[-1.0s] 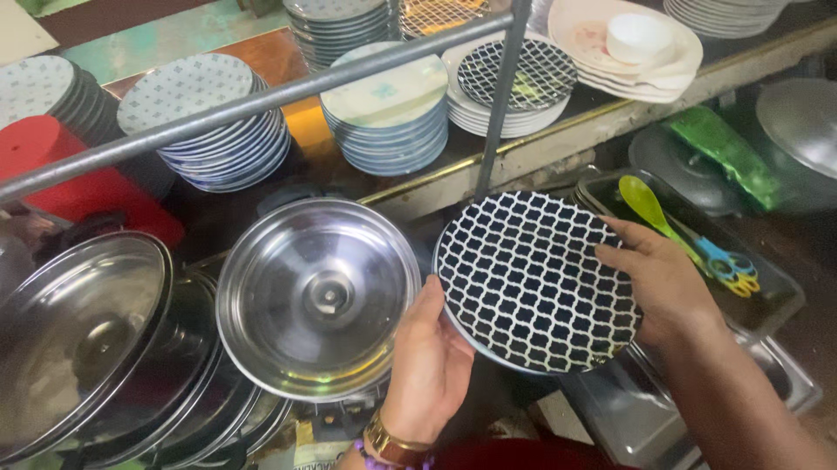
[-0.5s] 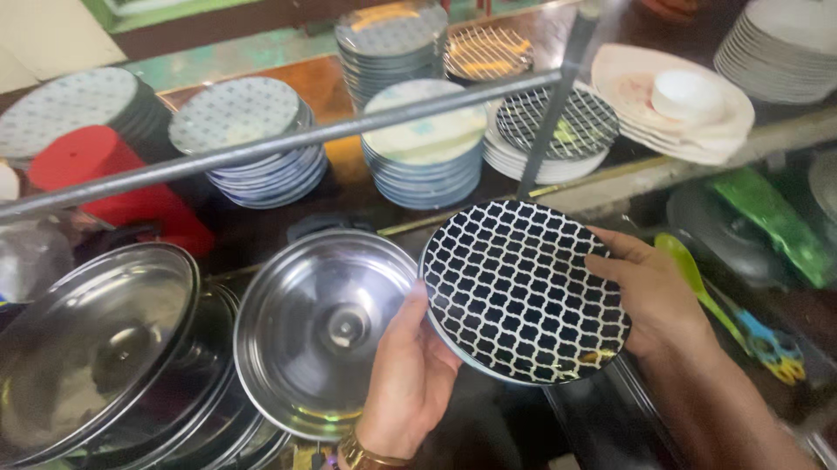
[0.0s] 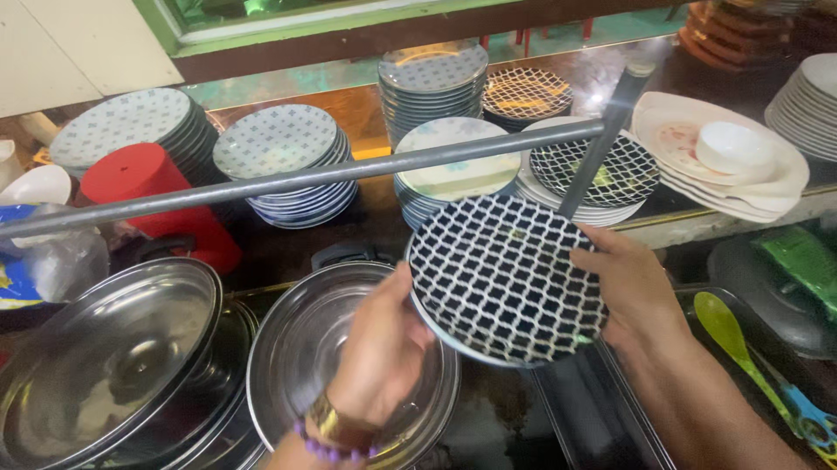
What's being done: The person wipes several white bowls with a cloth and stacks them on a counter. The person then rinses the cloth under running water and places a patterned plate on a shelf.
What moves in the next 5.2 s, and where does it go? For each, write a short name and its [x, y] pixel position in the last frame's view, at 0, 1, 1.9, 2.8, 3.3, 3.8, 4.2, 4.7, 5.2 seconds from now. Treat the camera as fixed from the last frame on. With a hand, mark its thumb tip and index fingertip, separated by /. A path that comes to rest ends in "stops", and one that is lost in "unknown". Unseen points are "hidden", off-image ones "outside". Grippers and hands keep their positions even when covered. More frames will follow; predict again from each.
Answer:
black and white lattice-patterned plate: [507, 278] [449, 173] [431, 141] [460, 158] [637, 282] [735, 235] [666, 195] [636, 185] [613, 185]
pale plate with light blue rim: [460, 349] [426, 201] hidden [539, 147] stops
left hand: [404, 264]/[435, 258] [380, 167]/[391, 159] [375, 153]/[376, 157] [389, 160]/[397, 156] [556, 259]/[553, 241] [682, 231]/[665, 224] [690, 221]/[629, 209] [664, 210]/[611, 211] [646, 209]/[594, 208]
right hand: [573, 254]/[557, 230] [493, 161]/[497, 140] [474, 124]/[478, 117] [508, 137]/[506, 122] [725, 292]/[735, 272] [818, 260]/[836, 239] [732, 214]/[743, 193] [685, 199]/[689, 178] [664, 195]/[666, 183]

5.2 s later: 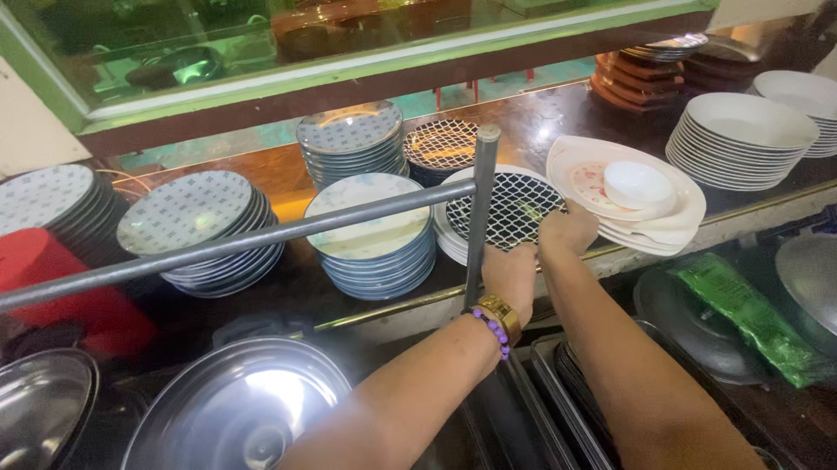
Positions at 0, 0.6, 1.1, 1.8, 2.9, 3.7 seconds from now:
black and white lattice-patterned plate: [507, 211] [479, 211] [479, 211] hidden hidden hidden
left hand: [535, 246]/[488, 243] [522, 281]/[509, 273] [426, 435]/[396, 378] outside unknown
right hand: [563, 214]/[564, 199] [531, 261]/[521, 260] [463, 398]/[415, 375] outside unknown

